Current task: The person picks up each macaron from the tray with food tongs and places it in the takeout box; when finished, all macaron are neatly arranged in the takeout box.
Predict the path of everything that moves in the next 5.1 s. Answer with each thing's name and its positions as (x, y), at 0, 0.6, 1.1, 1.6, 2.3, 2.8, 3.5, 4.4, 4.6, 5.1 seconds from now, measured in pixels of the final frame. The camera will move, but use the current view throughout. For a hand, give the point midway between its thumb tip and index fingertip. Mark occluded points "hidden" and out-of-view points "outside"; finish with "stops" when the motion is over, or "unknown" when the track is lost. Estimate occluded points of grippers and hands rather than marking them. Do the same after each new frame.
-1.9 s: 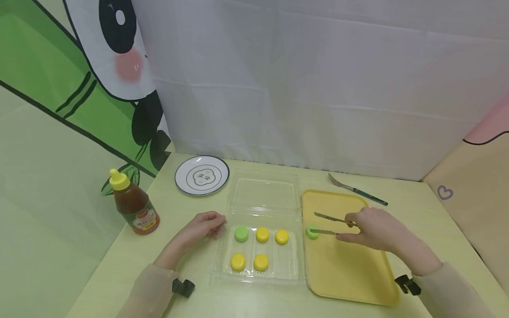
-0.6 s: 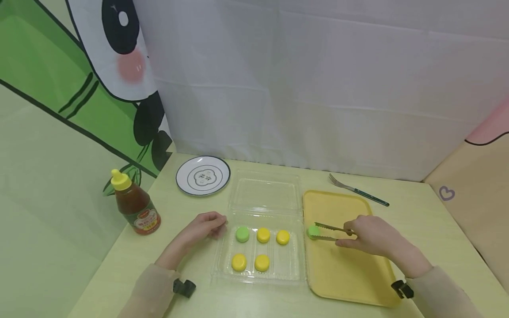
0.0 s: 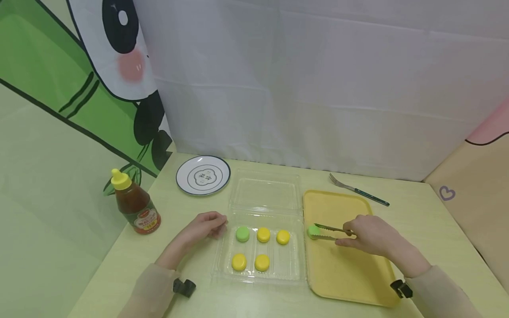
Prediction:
metal food tongs: (347, 233) (347, 233) (350, 231) (356, 227) (355, 222) (347, 224) (334, 230) (322, 244) (320, 248) (317, 252)
green macaron: (313, 231) (314, 232) (317, 230) (321, 224) (320, 218) (313, 220) (300, 229) (289, 245) (288, 249) (285, 256)
right hand: (334, 242) (336, 242) (339, 240) (348, 235) (348, 231) (342, 233) (327, 240) (317, 254) (315, 257) (314, 262)

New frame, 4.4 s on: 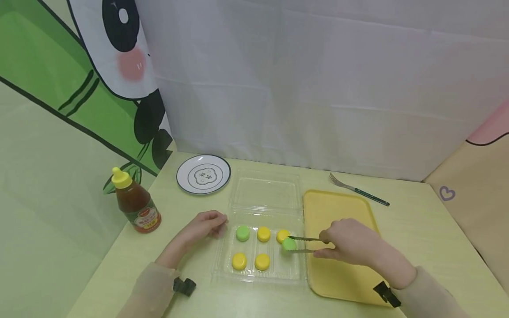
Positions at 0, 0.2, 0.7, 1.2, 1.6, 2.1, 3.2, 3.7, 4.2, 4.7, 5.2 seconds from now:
metal food tongs: (322, 244) (321, 247) (317, 252) (316, 256) (315, 257) (314, 258) (315, 256) (316, 252) (321, 240) (332, 228) (355, 205)
green macaron: (289, 245) (288, 248) (285, 255) (284, 259) stops
right hand: (318, 254) (315, 256) (314, 261) (311, 263) (310, 265) (309, 266) (309, 265) (309, 260) (310, 246) (318, 231) (342, 212)

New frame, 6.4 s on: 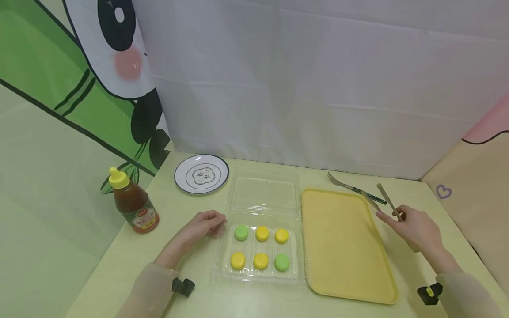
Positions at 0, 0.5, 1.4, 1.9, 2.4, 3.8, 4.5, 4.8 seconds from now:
metal food tongs: (393, 216) (400, 228) (403, 242) stops
right hand: (378, 217) (386, 227) (391, 241) (391, 242) (390, 243) (376, 213) (348, 199) (334, 197)

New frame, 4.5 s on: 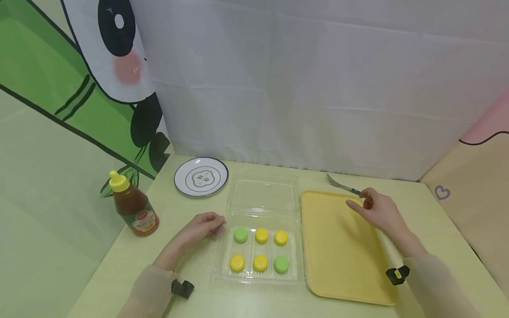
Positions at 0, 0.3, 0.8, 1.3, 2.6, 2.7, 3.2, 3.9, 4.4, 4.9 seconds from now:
left hand: (217, 221) (217, 218) (214, 212) (215, 198) (224, 191) (224, 191) (222, 186) (220, 184) (217, 182) (214, 191)
right hand: (347, 200) (333, 199) (314, 198) (300, 197) (291, 194) (291, 194) (293, 190) (297, 185) (300, 187) (302, 198)

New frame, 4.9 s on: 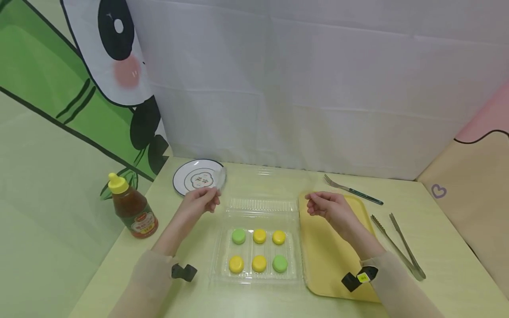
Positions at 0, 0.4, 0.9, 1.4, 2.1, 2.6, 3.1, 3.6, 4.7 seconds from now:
clear plastic hinged takeout box: (258, 231) (259, 240) (259, 245) stops
left hand: (212, 192) (210, 207) (209, 224) (211, 231) (212, 234) (210, 238) (209, 248) (210, 251) (207, 270)
right hand: (300, 198) (301, 212) (300, 232) (299, 241) (298, 245) (298, 246) (300, 255) (298, 255) (298, 264)

